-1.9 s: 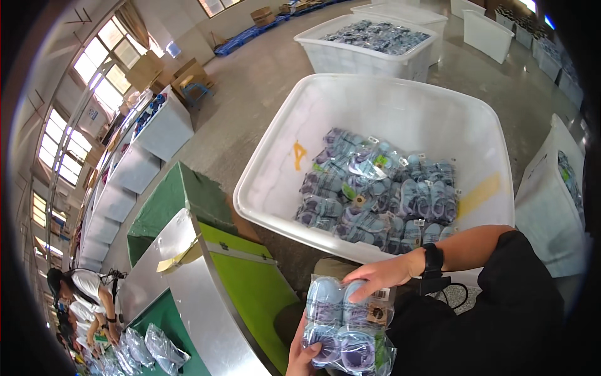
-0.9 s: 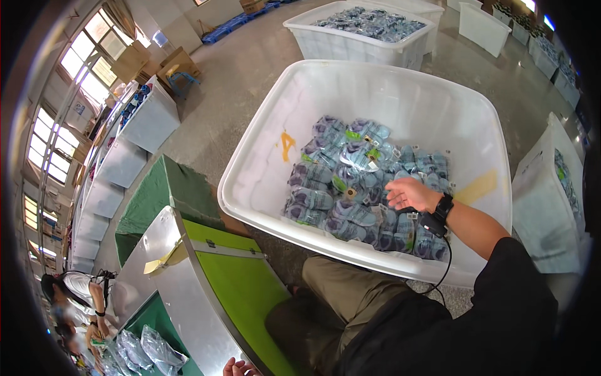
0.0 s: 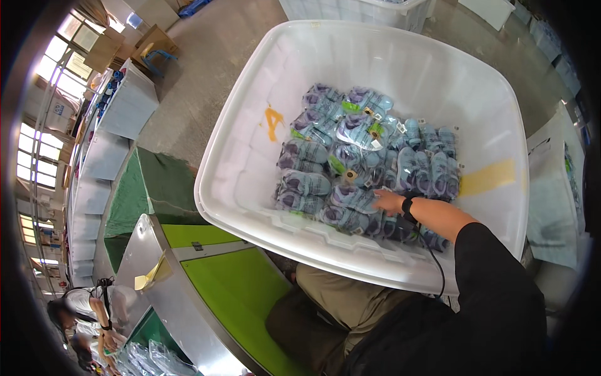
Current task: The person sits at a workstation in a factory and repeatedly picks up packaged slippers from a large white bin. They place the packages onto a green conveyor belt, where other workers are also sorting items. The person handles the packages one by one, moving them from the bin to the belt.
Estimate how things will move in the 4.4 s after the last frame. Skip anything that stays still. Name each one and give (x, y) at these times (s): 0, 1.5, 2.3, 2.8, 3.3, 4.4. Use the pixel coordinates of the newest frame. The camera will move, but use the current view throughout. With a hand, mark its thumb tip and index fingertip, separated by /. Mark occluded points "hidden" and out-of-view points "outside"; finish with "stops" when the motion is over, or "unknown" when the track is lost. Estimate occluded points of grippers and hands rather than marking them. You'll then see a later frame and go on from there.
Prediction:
bagged pair of blue-purple slippers: (169, 360) (169, 360) (179, 350) (177, 363) outside (418, 238)
left hand: outside outside (184, 364)/(177, 368) (196, 372)/(199, 370) outside (323, 360)/(309, 337)
right hand: (371, 205)/(375, 192) (356, 197)/(363, 186) (341, 261)/(320, 236) (340, 260)/(320, 238) (340, 263)/(317, 241) (438, 198)/(425, 189)

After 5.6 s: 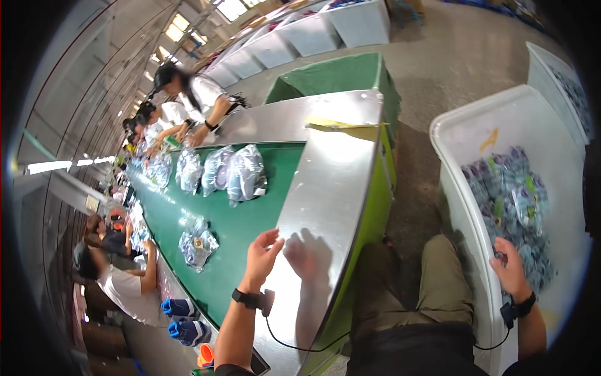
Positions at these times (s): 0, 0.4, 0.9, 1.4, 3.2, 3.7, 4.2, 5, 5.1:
bagged pair of blue-purple slippers: (246, 174) (246, 174) (251, 174) (252, 183) (540, 258) hidden hidden hidden hidden
bagged pair of blue-purple slippers: (198, 244) (198, 244) (198, 244) (198, 244) (198, 244) (198, 244) (213, 251) (232, 250) (243, 243)
left hand: (282, 241)/(277, 232) (241, 242)/(237, 240) (241, 182)/(228, 185) (258, 208)/(248, 204) (421, 272)/(424, 258) (313, 262)/(314, 251) (219, 264)/(205, 259) (221, 261)/(223, 260) (228, 257)/(229, 254)
right hand: (495, 263)/(499, 244) (487, 254)/(493, 235) (483, 260)/(492, 238) (477, 260)/(490, 237) (544, 279)/(548, 263) (521, 260)/(515, 259) (491, 256)/(495, 244) stops

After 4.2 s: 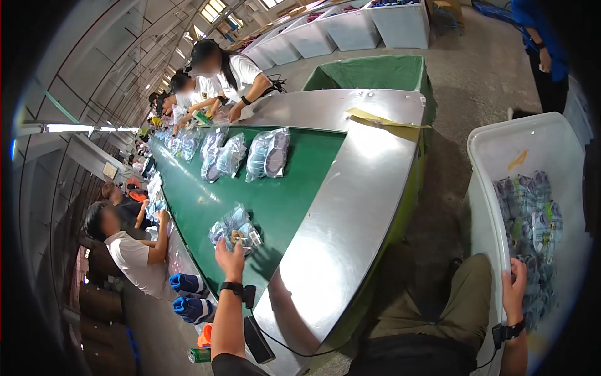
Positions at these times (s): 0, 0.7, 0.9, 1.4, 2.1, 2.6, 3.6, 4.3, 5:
bagged pair of blue-purple slippers: (235, 230) (253, 232) (266, 227) (295, 228) (454, 324) (484, 322) (555, 268) hidden hidden
bagged pair of blue-purple slippers: (268, 152) (268, 152) (268, 152) (268, 152) (268, 152) (268, 152) (268, 152) (268, 152) (301, 161)
left hand: (238, 245)/(224, 237) (240, 242)/(242, 241) (249, 239)/(249, 236) (267, 239)/(288, 231) (451, 302)/(458, 286) (458, 297)/(464, 292) (388, 271)/(395, 264) (294, 202)/(288, 196) (294, 179)/(292, 182)
right hand: (507, 274)/(512, 262) (506, 275)/(511, 262) (506, 274)/(511, 262) (505, 274)/(511, 262) (492, 307)/(476, 309) (505, 332)/(509, 307) (535, 278)/(531, 277) (497, 280)/(513, 256) (497, 281)/(513, 256)

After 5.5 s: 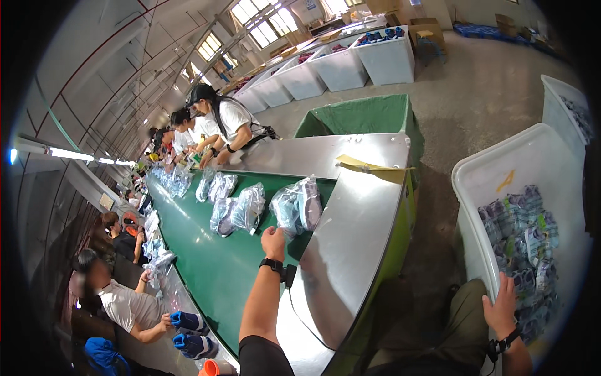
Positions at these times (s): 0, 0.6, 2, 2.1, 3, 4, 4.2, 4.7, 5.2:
bagged pair of blue-purple slippers: (297, 207) (296, 205) (401, 286) (410, 290) (558, 250) (559, 265) (559, 265) (559, 265) hidden
left hand: (281, 228)/(273, 226) (286, 219)/(276, 217) (377, 304)/(363, 263) (388, 312)/(374, 265) (389, 290)/(391, 279) (356, 283)/(359, 276) (358, 284)/(361, 277) (361, 284)/(362, 278) (367, 298)/(369, 282)

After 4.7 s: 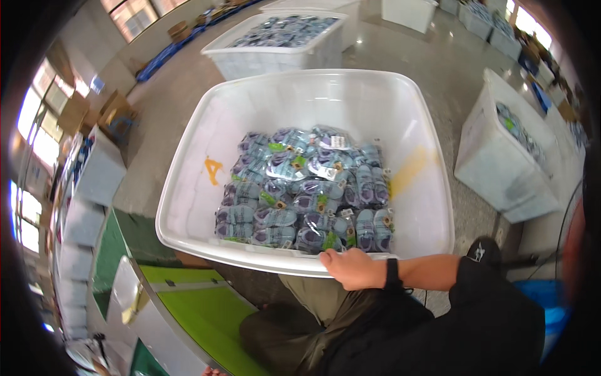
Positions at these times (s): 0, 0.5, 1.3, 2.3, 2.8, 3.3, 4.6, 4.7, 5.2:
bagged pair of blue-purple slippers: outside outside outside outside (159, 375) outside (208, 201) (245, 164) (339, 160)
left hand: (215, 374)/(211, 370) (229, 375)/(218, 365) (213, 366)/(210, 359) outside outside outside (198, 371)/(204, 354) (203, 372)/(208, 356) (207, 375)/(212, 364)
right hand: (343, 275)/(328, 258) (328, 271)/(320, 252) unknown

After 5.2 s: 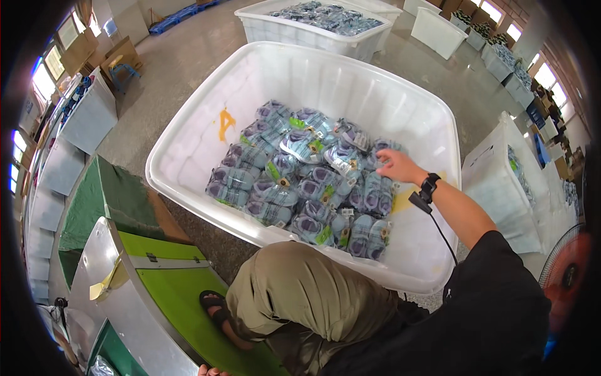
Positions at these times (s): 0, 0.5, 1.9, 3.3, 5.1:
bagged pair of blue-purple slippers: outside outside outside (326, 164) hidden
left hand: outside/(205, 365) outside outside (223, 368)/(213, 351) outside
right hand: (378, 172)/(379, 155) (298, 307)/(265, 293) (274, 307)/(262, 305) (341, 197)/(346, 164) (278, 216)/(274, 222)

